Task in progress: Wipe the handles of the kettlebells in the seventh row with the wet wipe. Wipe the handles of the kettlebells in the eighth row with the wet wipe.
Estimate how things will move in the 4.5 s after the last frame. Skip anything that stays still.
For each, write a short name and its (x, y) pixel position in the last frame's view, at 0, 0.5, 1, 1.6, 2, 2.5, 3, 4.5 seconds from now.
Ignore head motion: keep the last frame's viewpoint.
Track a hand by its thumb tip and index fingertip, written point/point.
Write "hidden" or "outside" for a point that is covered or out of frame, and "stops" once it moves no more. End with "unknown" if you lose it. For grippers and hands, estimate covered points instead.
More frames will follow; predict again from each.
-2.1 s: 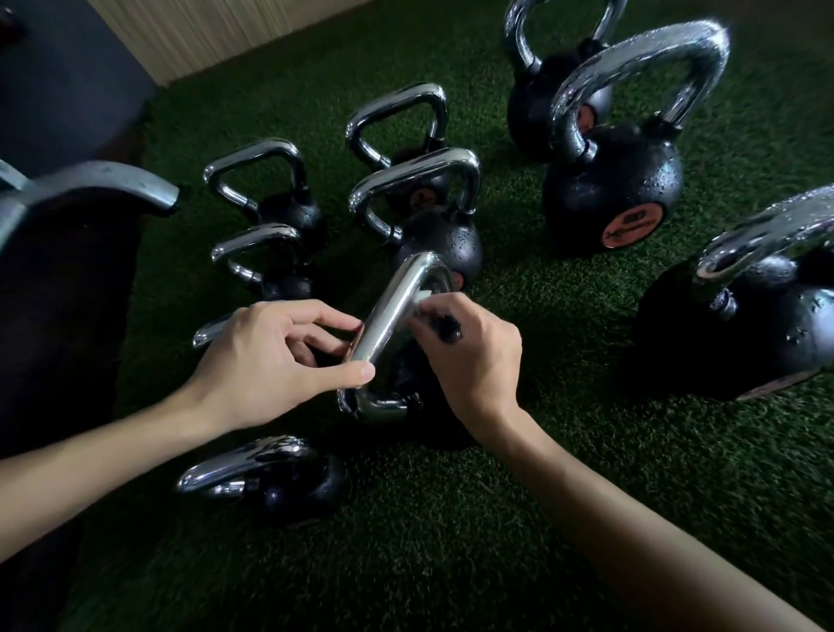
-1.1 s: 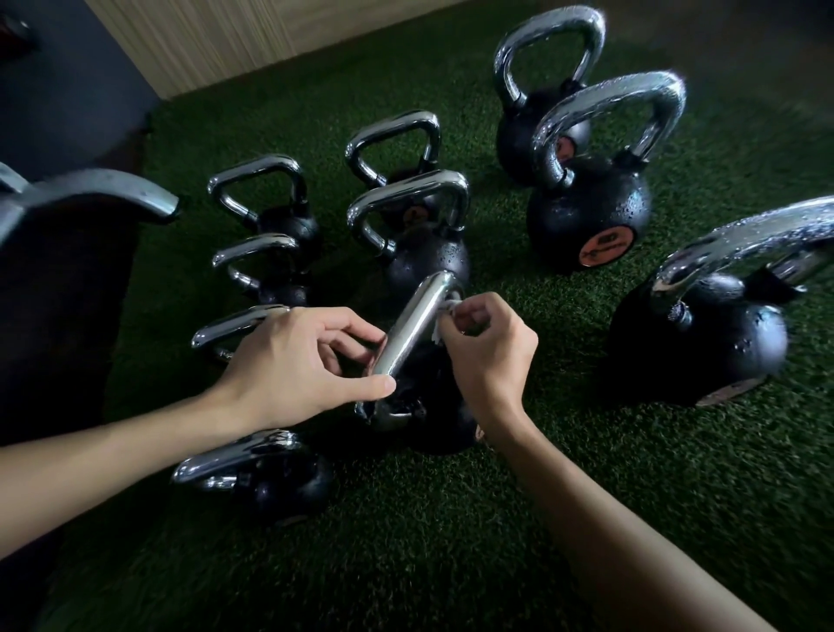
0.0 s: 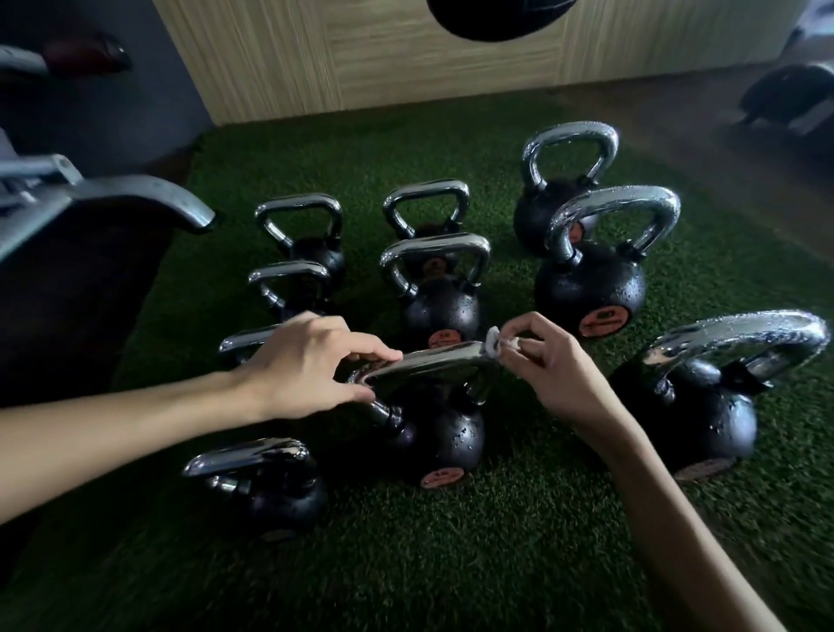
white wet wipe: (495, 343) (510, 357) (760, 317) (741, 320) (747, 315) outside (818, 320) outside
black kettlebell with chrome handle: (701, 397) (701, 397) (701, 397) (696, 397) (726, 404) (766, 393) (779, 392) (783, 393)
left hand: (376, 401)/(399, 350) (432, 380)/(445, 324) (637, 349)/(642, 318) (673, 367)/(663, 346) (691, 367)/(677, 333) (745, 361)/(724, 312) (744, 375)/(700, 330) outside/(830, 274)
right hand: (494, 349)/(502, 344) (510, 362)/(517, 356) (746, 339)/(753, 329) (743, 309)/(729, 300) (761, 311)/(738, 304) outside/(820, 299) (820, 319)/(810, 308) outside

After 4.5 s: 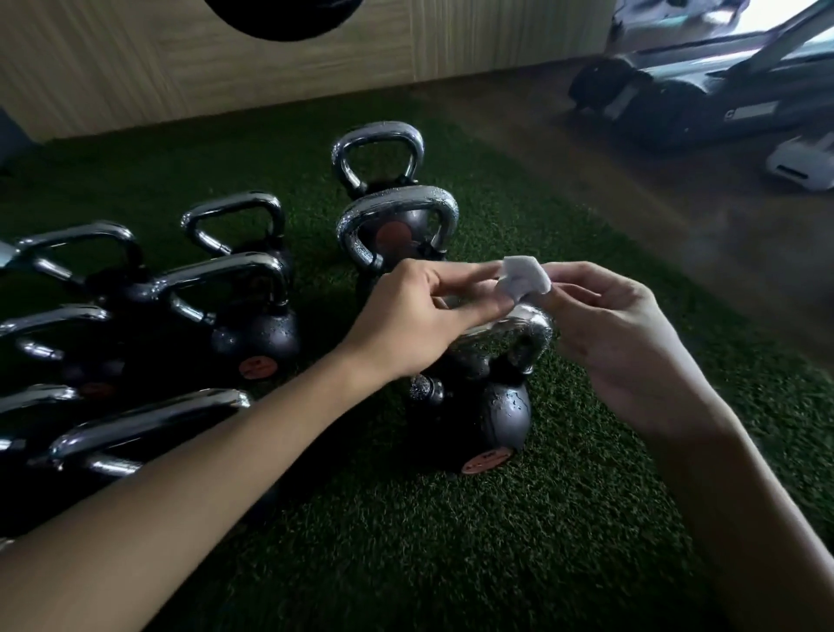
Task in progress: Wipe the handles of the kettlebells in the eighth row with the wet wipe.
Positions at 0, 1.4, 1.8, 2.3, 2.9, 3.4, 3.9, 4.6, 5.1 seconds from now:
white wet wipe: (523, 276) (442, 354) (441, 328) (441, 343) (459, 326) (487, 350) (453, 326) (429, 301) (435, 301)
black kettlebell with chrome handle: (474, 394) (471, 396) (472, 395) (472, 394) (481, 384) (516, 373) (485, 368) (471, 358) (472, 354)
left hand: (508, 304)/(506, 270) (453, 343)/(453, 347) (425, 305)/(423, 305) (440, 324)/(446, 326) (451, 323)/(453, 303) (472, 345)/(470, 331) (440, 316)/(434, 319) (419, 308)/(418, 304) (434, 305)/(424, 303)
right hand: (539, 288)/(528, 279) (498, 338)/(476, 302) (500, 337)/(479, 299) (498, 336)/(477, 299) (529, 336)/(517, 288) (581, 323)/(584, 283) (511, 338)/(542, 339) (508, 360)/(510, 305) (508, 359)/(509, 309)

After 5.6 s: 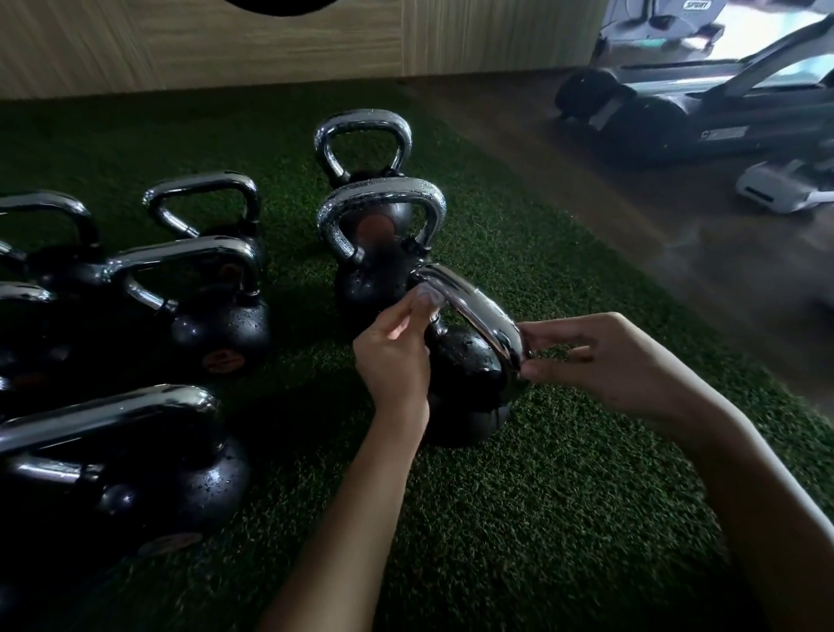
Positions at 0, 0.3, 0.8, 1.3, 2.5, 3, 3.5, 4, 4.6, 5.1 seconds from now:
white wet wipe: (429, 296) (453, 292) (515, 365) (507, 391) (461, 395) (422, 396) (427, 411) (402, 367) (538, 304) (582, 305)
black kettlebell with chrome handle: (463, 361) (468, 364) (461, 360) (461, 357) (463, 354) (474, 363) (478, 369) (485, 378) (511, 385) (511, 385)
left hand: (435, 297)/(429, 291) (452, 296)/(440, 293) (511, 376)/(510, 370) (503, 396)/(496, 381) (453, 395)/(447, 384) (415, 404)/(407, 387) (421, 414)/(415, 401) (404, 374)/(404, 362) (551, 310)/(536, 292) (529, 282)/(529, 254)
right hand: (519, 372)/(508, 330) (531, 381)/(516, 337) (510, 295)/(492, 264) (473, 288)/(425, 260) (465, 301)/(409, 280) (483, 301)/(454, 268) (493, 304)/(464, 266) (503, 305)/(495, 266) (552, 315)/(532, 286) (576, 317)/(584, 305)

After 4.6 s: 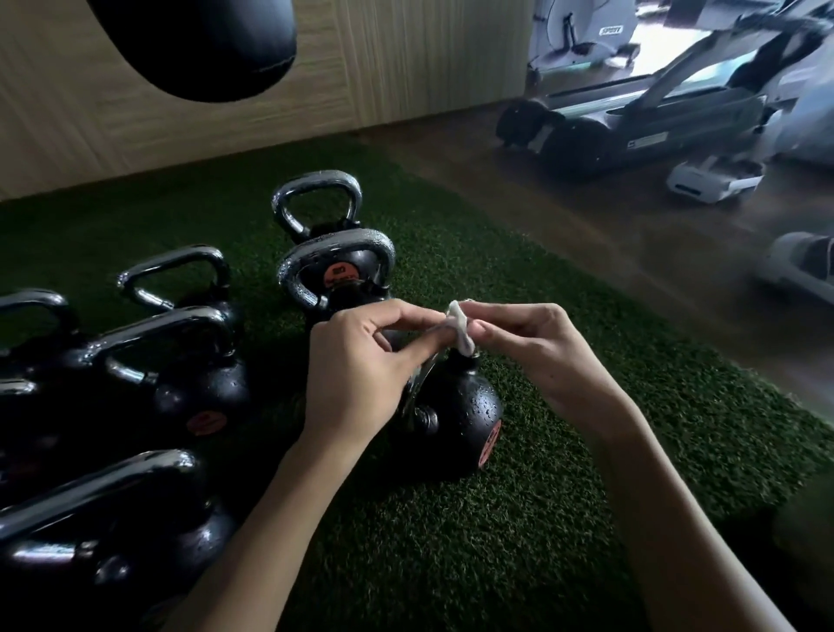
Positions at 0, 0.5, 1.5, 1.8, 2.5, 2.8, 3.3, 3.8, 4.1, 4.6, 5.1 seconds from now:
white wet wipe: (459, 327) (517, 319) (492, 316) (458, 347) (424, 404) (433, 386) (425, 402) (424, 387) (441, 358) (459, 340) (470, 334)
black kettlebell with chrome handle: (450, 404) (450, 404) (451, 388) (446, 391) (458, 384) (448, 394) (453, 395) (448, 395) (442, 394) stops
left hand: (463, 331)/(451, 318) (458, 308)/(457, 283) (448, 330)/(458, 303) (446, 328)/(460, 302) (444, 326)/(456, 301) (444, 328)/(445, 305) (427, 357)/(436, 316) (427, 360)/(433, 322) (428, 361)/(427, 326) stops
right hand: (474, 334)/(458, 311) (513, 330)/(520, 318) (480, 328)/(491, 320) (447, 360)/(460, 342) (414, 422)/(427, 404) (431, 396)/(430, 380) (426, 400)/(419, 391) (419, 393)/(417, 376) (432, 369)/(446, 348) (455, 342)/(470, 348) (465, 332)/(485, 335)

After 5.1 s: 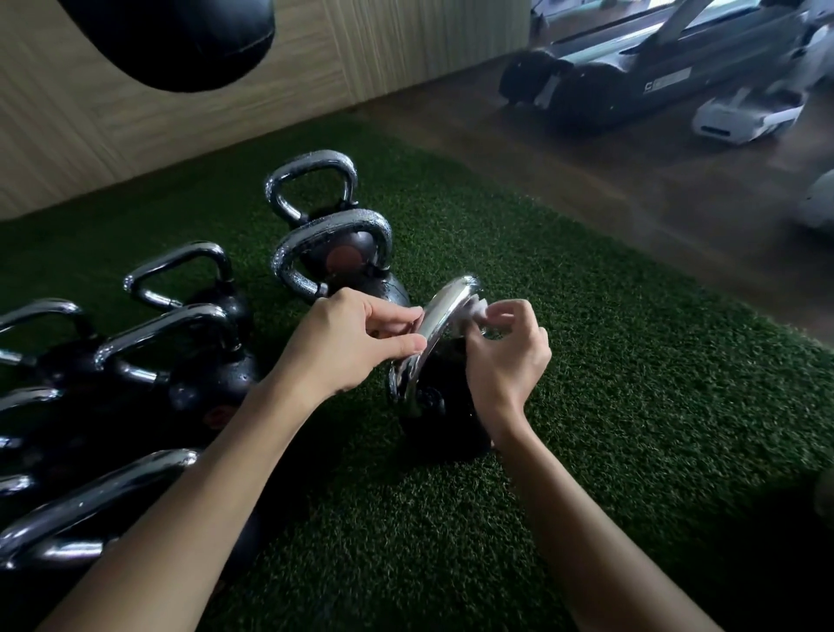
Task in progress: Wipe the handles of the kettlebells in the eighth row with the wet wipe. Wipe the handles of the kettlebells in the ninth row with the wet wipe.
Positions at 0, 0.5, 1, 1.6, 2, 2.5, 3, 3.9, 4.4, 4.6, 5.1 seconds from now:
white wet wipe: (472, 313) (494, 307) (484, 329) (477, 346) (470, 347) (473, 358) (507, 311) (322, 210) (296, 229) (320, 216) (338, 214)
black kettlebell with chrome handle: (438, 375) (452, 380) (437, 384) (430, 396) (423, 391) (425, 398) (427, 388) stops
black kettlebell with chrome handle: (345, 280) (345, 280) (345, 280) (345, 280) (345, 280) (345, 280) (345, 280) (322, 276) (307, 274) (307, 275) (319, 274)
left hand: (427, 343)/(420, 310) (423, 396)/(373, 358) (372, 378)/(349, 342) (364, 400)/(344, 366) (351, 387)/(329, 346) (355, 381)/(335, 356) (309, 303)/(300, 297) (291, 251)/(285, 240) stops
right hand: (466, 310)/(487, 313) (487, 320)/(485, 276) (473, 333)/(477, 303) (468, 354)/(468, 313) (464, 352)/(464, 328) (468, 364)/(474, 345) (503, 322)/(501, 275) (322, 207)/(324, 206) (291, 223)/(291, 219) (316, 209)/(315, 203) (331, 203)/(327, 210)

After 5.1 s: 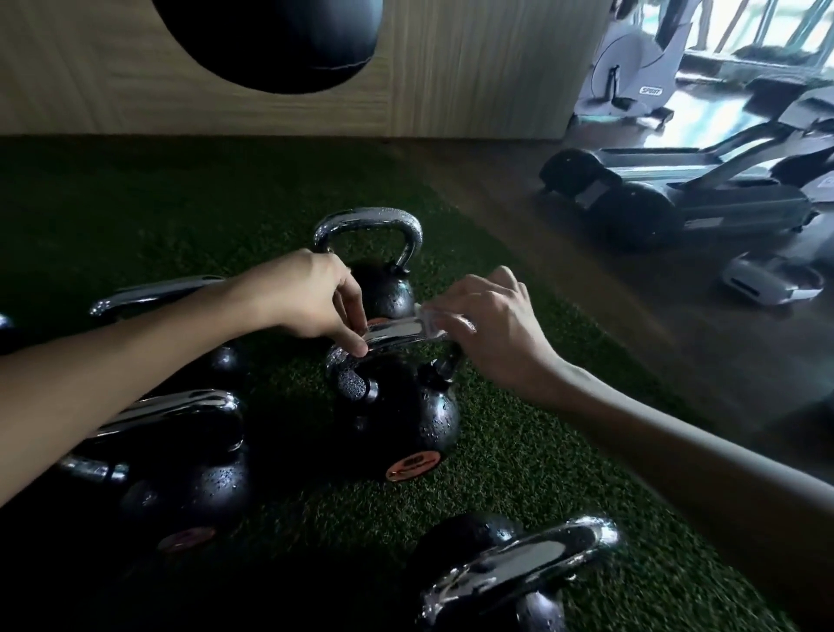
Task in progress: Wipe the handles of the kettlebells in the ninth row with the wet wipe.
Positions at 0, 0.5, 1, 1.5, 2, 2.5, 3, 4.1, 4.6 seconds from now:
white wet wipe: (437, 322) (434, 315) (445, 320) (445, 347) (500, 306) (437, 296) (365, 329) (447, 323) (412, 342)
black kettlebell with chrome handle: (400, 400) (408, 399) (407, 398) (400, 401) (413, 400) (417, 408) (402, 404) (441, 388) (446, 389)
left hand: (371, 357)/(361, 332) (423, 343)/(416, 303) (390, 348)/(391, 312) (365, 359)/(367, 323) (416, 341)/(412, 313) (442, 297)/(443, 267) (372, 318)/(360, 305) (447, 335)/(443, 305) (417, 356)/(416, 335)
right hand: (433, 308)/(421, 311) (439, 305)/(425, 299) (458, 320)/(446, 318) (447, 351)/(443, 338) (506, 312)/(496, 299) (448, 295)/(445, 302) (409, 340)/(404, 312) (497, 340)/(490, 304) (495, 336)/(490, 305)

